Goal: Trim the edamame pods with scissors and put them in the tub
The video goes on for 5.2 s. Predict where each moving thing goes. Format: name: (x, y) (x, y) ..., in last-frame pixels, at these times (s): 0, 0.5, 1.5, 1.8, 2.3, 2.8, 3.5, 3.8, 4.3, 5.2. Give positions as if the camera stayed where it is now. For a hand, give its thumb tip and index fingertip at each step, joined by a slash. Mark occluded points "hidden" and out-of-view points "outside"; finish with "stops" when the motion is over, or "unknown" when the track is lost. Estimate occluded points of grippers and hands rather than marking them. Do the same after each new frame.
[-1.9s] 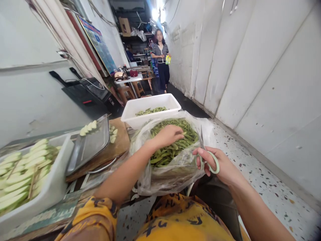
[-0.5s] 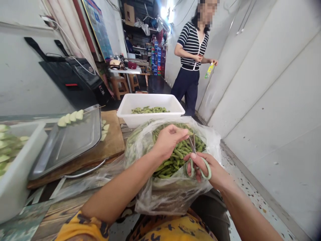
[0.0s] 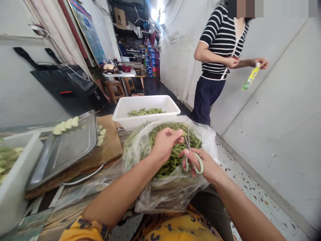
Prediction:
scissors with pale green handles: (191, 153) (189, 152) (199, 157) (195, 156) (194, 154) (191, 153) (191, 153) (191, 154) (200, 159) (198, 156)
green edamame pod: hidden hidden (179, 150) (183, 137) (182, 137) (182, 134) (181, 137) (182, 139) hidden hidden
left hand: (185, 130)/(175, 135) (186, 133)/(176, 139) (181, 153)/(180, 150) (184, 141)/(182, 142) (184, 140)/(179, 141) (178, 130)/(172, 133) (180, 132)/(172, 135) (183, 136)/(173, 139) unknown
right hand: (183, 149)/(185, 163) (181, 148)/(182, 160) (192, 152)/(189, 161) (187, 154)/(187, 165) (184, 153)/(188, 163) (183, 148)/(182, 158) (183, 146)/(183, 160) (184, 147)/(183, 161) (196, 151)/(191, 165) (192, 153)/(187, 164)

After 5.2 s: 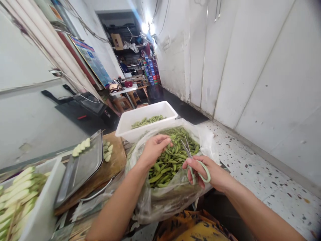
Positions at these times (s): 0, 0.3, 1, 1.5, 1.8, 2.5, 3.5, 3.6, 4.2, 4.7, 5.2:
scissors with pale green handles: (193, 161) (185, 157) (187, 159) (186, 156) (193, 155) (194, 161) (191, 165) (191, 164) (189, 159) (188, 157) (187, 157)
green edamame pod: (170, 142) (174, 141) (173, 142) (175, 141) (155, 133) hidden hidden hidden hidden hidden hidden
green edamame pod: hidden hidden hidden hidden hidden (166, 146) (173, 149) (174, 149) (167, 138) (169, 135) (176, 145)
left hand: (172, 140)/(172, 141) (174, 143)/(173, 144) (173, 139)/(168, 139) (175, 140)/(167, 142) (162, 138)/(158, 137) (165, 148)/(169, 145) (178, 153)/(174, 154) (179, 153)/(176, 154) (174, 141)/(172, 139) (171, 135)/(174, 137) (177, 141)/(180, 149)
right hand: (184, 159)/(183, 170) (175, 156)/(178, 166) (179, 156)/(181, 168) (176, 155)/(181, 166) (183, 153)/(186, 164) (185, 161)/(187, 170) (181, 167)/(187, 175) (181, 167)/(186, 174) (180, 156)/(182, 166) (178, 157)/(185, 168) (175, 160)/(186, 170)

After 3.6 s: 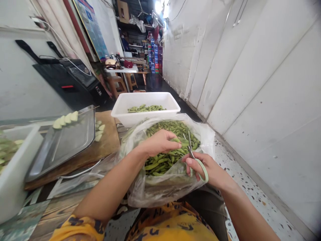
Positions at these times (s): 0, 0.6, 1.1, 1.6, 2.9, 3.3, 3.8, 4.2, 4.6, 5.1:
scissors with pale green handles: (193, 158) (192, 153) (192, 151) (190, 151) (194, 154) (193, 155) (185, 155) stops
green edamame pod: (178, 141) (172, 128) (174, 126) (180, 137) hidden hidden hidden hidden hidden hidden
left hand: (183, 146)/(178, 147) (179, 133)/(176, 131) (176, 127)/(178, 130) (184, 134)/(183, 142) (175, 132)/(168, 136) (173, 140)/(171, 142) (178, 130)/(173, 132) (178, 134)/(175, 137) (179, 138)/(173, 146) (182, 142)/(170, 146)
right hand: (184, 159)/(185, 166) (184, 149)/(182, 158) (183, 149)/(185, 161) (179, 151)/(186, 163) (188, 149)/(184, 160) (185, 151)/(183, 161) (176, 155)/(176, 164) (177, 153)/(181, 164) (177, 156)/(188, 167) (176, 155)/(185, 166)

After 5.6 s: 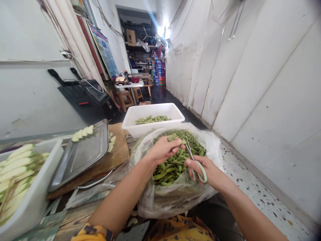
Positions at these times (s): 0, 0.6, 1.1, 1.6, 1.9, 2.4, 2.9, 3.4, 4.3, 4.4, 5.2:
scissors with pale green handles: (193, 161) (193, 159) (206, 170) (208, 170) (205, 166) (192, 160) (194, 165) (195, 163) (202, 161) (203, 161) (197, 164)
green edamame pod: hidden hidden hidden (182, 153) (182, 140) (183, 145) (183, 150) (184, 143) hidden hidden hidden
left hand: (185, 140)/(181, 143) (187, 144)/(183, 145) (157, 117)/(153, 107) (184, 154)/(182, 154) (184, 141)/(185, 143) (185, 147)/(183, 152) (186, 152)/(185, 156) (188, 143)/(182, 142) (178, 143)/(177, 142) (180, 148)/(180, 148) (182, 140)/(181, 143)
right hand: (185, 159)/(187, 170) (185, 158)/(188, 168) (200, 168)/(196, 178) (201, 168)/(197, 179) (197, 165)/(194, 176) (183, 161)/(191, 174) (184, 166)/(192, 179) (188, 161)/(189, 172) (196, 156)/(193, 167) (197, 157)/(194, 167) (189, 162)/(188, 174)

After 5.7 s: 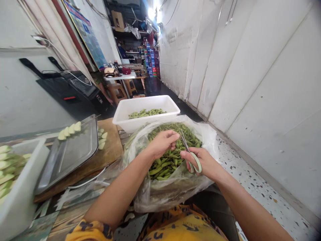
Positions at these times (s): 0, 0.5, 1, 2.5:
scissors with pale green handles: (190, 152) (191, 152) (191, 153) (195, 156)
left hand: (183, 135)/(177, 139) (185, 139)/(181, 143) (182, 136)/(178, 136) (170, 150)/(166, 151)
right hand: (180, 152)/(186, 163) (180, 155)/(187, 163) (180, 155)/(188, 164) (187, 155)/(190, 168)

